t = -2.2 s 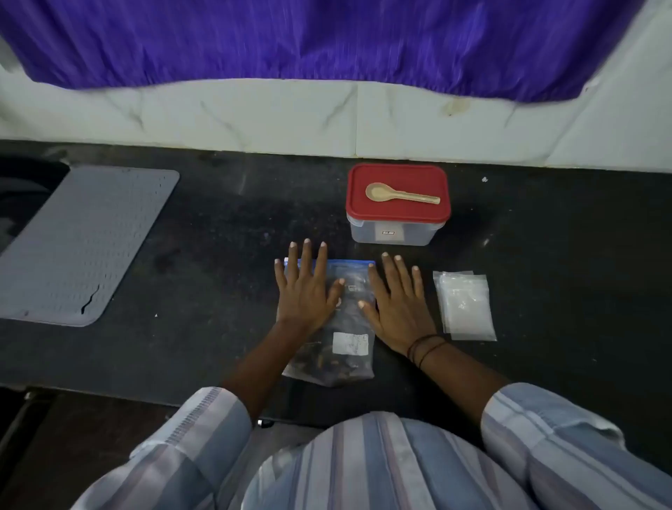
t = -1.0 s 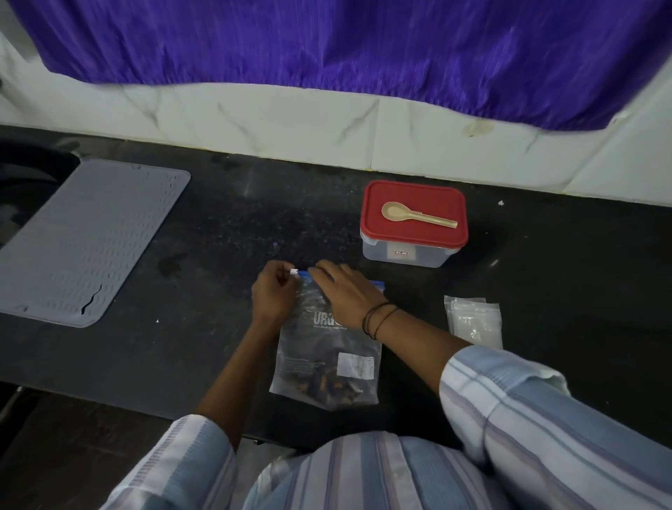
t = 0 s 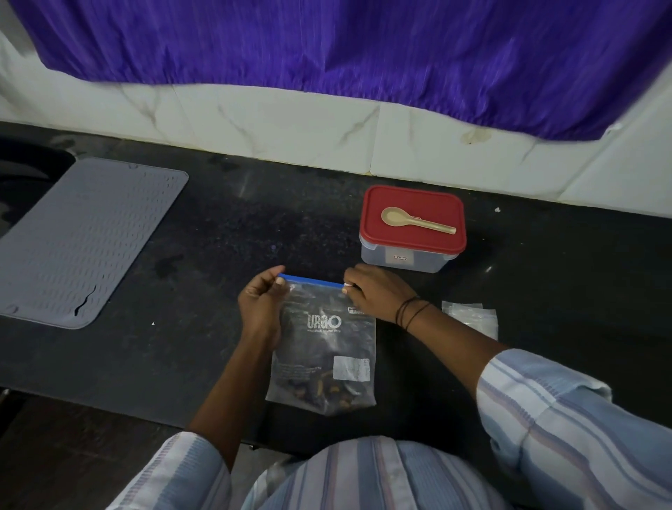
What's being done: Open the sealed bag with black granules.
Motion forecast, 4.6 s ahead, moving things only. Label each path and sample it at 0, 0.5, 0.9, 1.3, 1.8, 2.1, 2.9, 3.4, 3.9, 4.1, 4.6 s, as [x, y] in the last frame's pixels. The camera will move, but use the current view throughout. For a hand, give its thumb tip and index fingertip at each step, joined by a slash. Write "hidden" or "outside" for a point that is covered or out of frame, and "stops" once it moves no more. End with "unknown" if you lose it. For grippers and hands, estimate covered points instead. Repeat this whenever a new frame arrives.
large clear zip bag with blue seal and black granules: [322, 345] [323, 353] [323, 363] [325, 364] [341, 344] [346, 321] [350, 338] [350, 344] [362, 358] [361, 361] [361, 365]
left hand: [284, 283]/[285, 271] [281, 279]/[293, 285] [330, 319]/[332, 319] [315, 296]/[320, 315] [327, 272]/[330, 298] [330, 272]/[349, 285] [351, 307]/[332, 297] [323, 289]/[331, 306] [374, 321]/[363, 326] [351, 314]/[339, 323] [349, 320]/[349, 310]
right hand: [347, 286]/[353, 289] [372, 295]/[368, 291] [360, 299]/[355, 294] [347, 302]/[353, 307] [361, 287]/[355, 286] [357, 277]/[344, 276] [366, 305]/[361, 293] [365, 296]/[361, 302] [372, 299]/[365, 304] [369, 319]/[359, 320] [370, 337]/[364, 337]

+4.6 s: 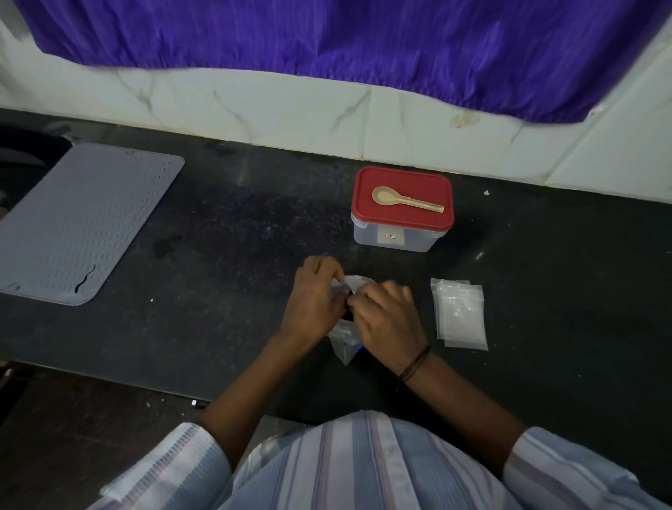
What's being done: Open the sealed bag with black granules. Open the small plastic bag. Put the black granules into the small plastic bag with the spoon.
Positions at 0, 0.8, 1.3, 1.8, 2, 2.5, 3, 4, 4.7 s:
large clear zip bag with blue seal and black granules: [348, 321] [357, 318] [370, 318] [378, 312] stops
small clear zip bag: [461, 315] [461, 315] [461, 315] [462, 313] [460, 311] [464, 308] [440, 259] [364, 266] [321, 282]
left hand: [341, 293]/[340, 283] [345, 309]/[365, 277] [363, 282]/[371, 280] [444, 283]/[447, 286] [445, 293]/[451, 284] [461, 305]/[461, 286] [452, 274]/[447, 239] [382, 279]/[381, 249] [340, 293]/[329, 268]
right hand: [360, 308]/[355, 308] [355, 332]/[366, 290] [381, 296]/[375, 288] [472, 305]/[481, 295] [468, 308]/[473, 297] [484, 304]/[482, 307] [458, 254]/[445, 245] [372, 269]/[354, 258] [429, 207]/[432, 209]

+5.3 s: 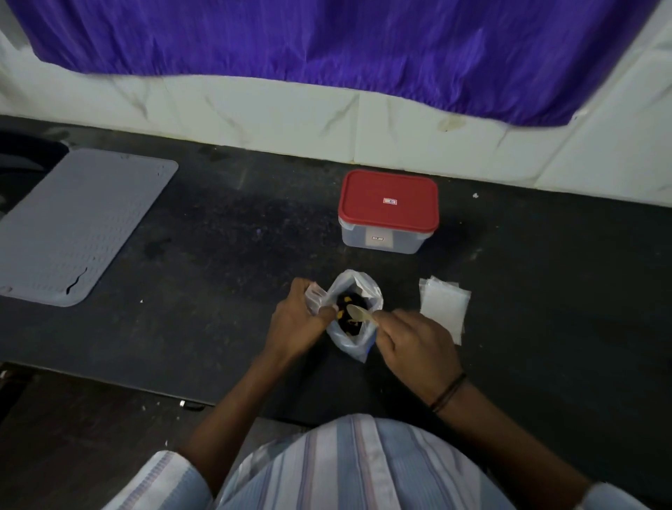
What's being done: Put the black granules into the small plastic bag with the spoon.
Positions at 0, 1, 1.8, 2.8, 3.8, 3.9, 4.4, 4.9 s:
small wooden spoon: [370, 317] [369, 312] [376, 309] [377, 288] [378, 309] [378, 309] [387, 294] [346, 300]
small clear zip bag: [315, 299] [317, 298] [304, 297] [315, 292] [318, 295] [317, 294] [326, 292] [331, 296]
left hand: [330, 306]/[320, 294] [339, 311]/[330, 299] [332, 298]/[311, 285] [339, 294]/[317, 284] [338, 300]/[321, 287] [339, 300]/[321, 285] [349, 299]/[329, 277] [350, 303]/[335, 285]
right hand: [383, 326]/[376, 318] [383, 319]/[370, 307] [408, 321]/[392, 314] [400, 304]/[392, 293] [401, 311]/[387, 309] [403, 310]/[389, 309] [428, 293]/[410, 293] [368, 316]/[346, 306]

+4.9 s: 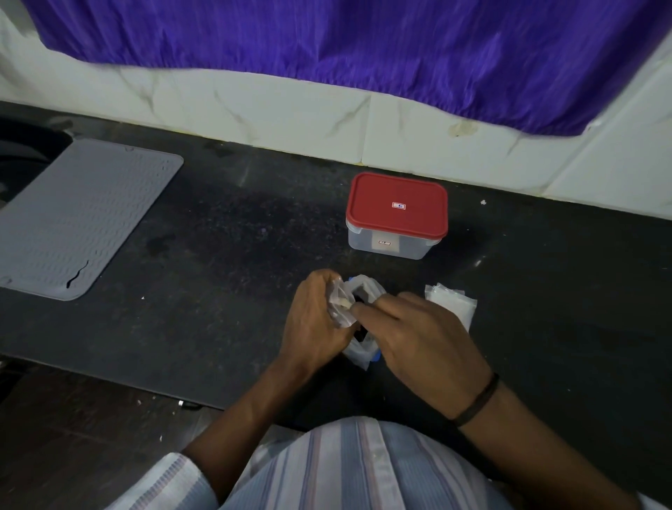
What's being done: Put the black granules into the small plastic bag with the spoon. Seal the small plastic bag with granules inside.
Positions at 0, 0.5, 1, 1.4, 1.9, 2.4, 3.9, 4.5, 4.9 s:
small wooden spoon: [355, 307] [393, 318] [383, 323] [386, 326] [393, 325] [385, 307] hidden [373, 322] [373, 322]
small clear zip bag: [339, 303] [329, 300] [322, 306] [319, 305] [316, 302] [346, 311] [396, 330] [492, 318] [494, 322]
left hand: [357, 309]/[342, 290] [348, 305]/[328, 289] [338, 309]/[333, 297] [337, 309]/[329, 299] [343, 304]/[323, 292] [362, 314]/[345, 290] [395, 294]/[398, 304] [479, 290]/[481, 298] [453, 303]/[452, 285]
right hand: [378, 326]/[355, 313] [407, 320]/[402, 323] [394, 315]/[388, 319] [412, 325]/[398, 325] [429, 327]/[414, 327] [429, 302]/[411, 304] [419, 304]/[412, 306] [523, 291]/[516, 291] [523, 304]/[525, 302]

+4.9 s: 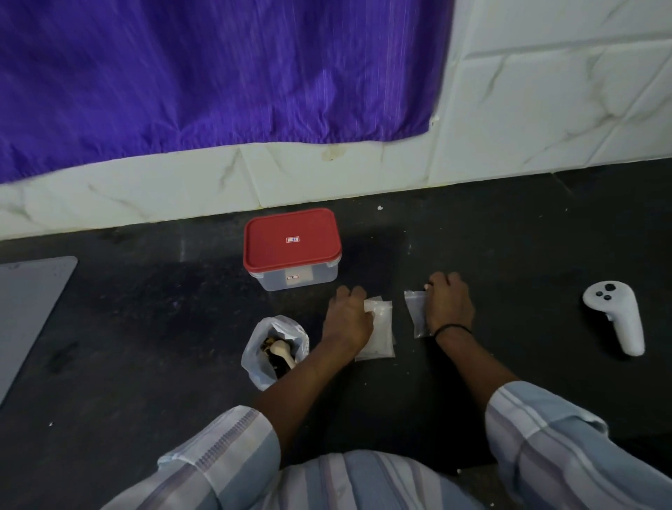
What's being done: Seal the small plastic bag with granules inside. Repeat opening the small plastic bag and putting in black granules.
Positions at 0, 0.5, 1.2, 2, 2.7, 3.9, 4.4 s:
small clear zip bag: [419, 313] [433, 310] stops
small clear zip bag: [376, 330] [372, 331] [332, 337] [228, 312] [195, 365] [223, 348] [216, 349]
left hand: [369, 312]/[365, 295] [352, 304]/[356, 298] [340, 310]/[341, 317] [246, 301]/[245, 308] [256, 350]/[247, 306] [257, 348]/[248, 336] [256, 348]/[249, 340]
right hand: [433, 289]/[435, 287] [383, 313]/[383, 310] [363, 323]/[361, 319] [264, 290]/[284, 320] [227, 343]/[222, 347] [300, 363]/[297, 361] [309, 357]/[297, 352]

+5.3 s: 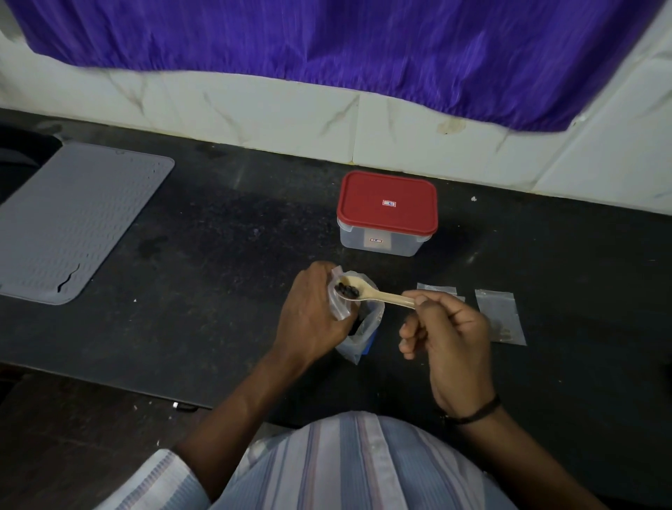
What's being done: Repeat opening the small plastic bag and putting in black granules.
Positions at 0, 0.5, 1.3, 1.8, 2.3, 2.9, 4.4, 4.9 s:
large clear zip bag with blue seal and black granules: [359, 321] [359, 321] [351, 315] [352, 314] [350, 316] [350, 316] [350, 313] [346, 311]
small wooden spoon: [380, 295] [358, 295] [366, 308] stops
small clear zip bag: [339, 294] [332, 295] [312, 292] [308, 291] [309, 294] [305, 296] [311, 285] [302, 288]
left hand: [352, 299]/[339, 281] [349, 299]/[335, 282] [334, 294]/[322, 288] [333, 296]/[324, 288] [335, 298]/[323, 286] [333, 295]/[319, 289] [334, 294]/[323, 283] [319, 296]/[328, 289]
right hand: [420, 300]/[402, 296] [387, 313]/[373, 296] [377, 316]/[370, 303] [390, 317]/[377, 308] [399, 315]/[385, 312] [403, 316]/[388, 315] [370, 318]/[366, 311] [377, 317]/[369, 311]

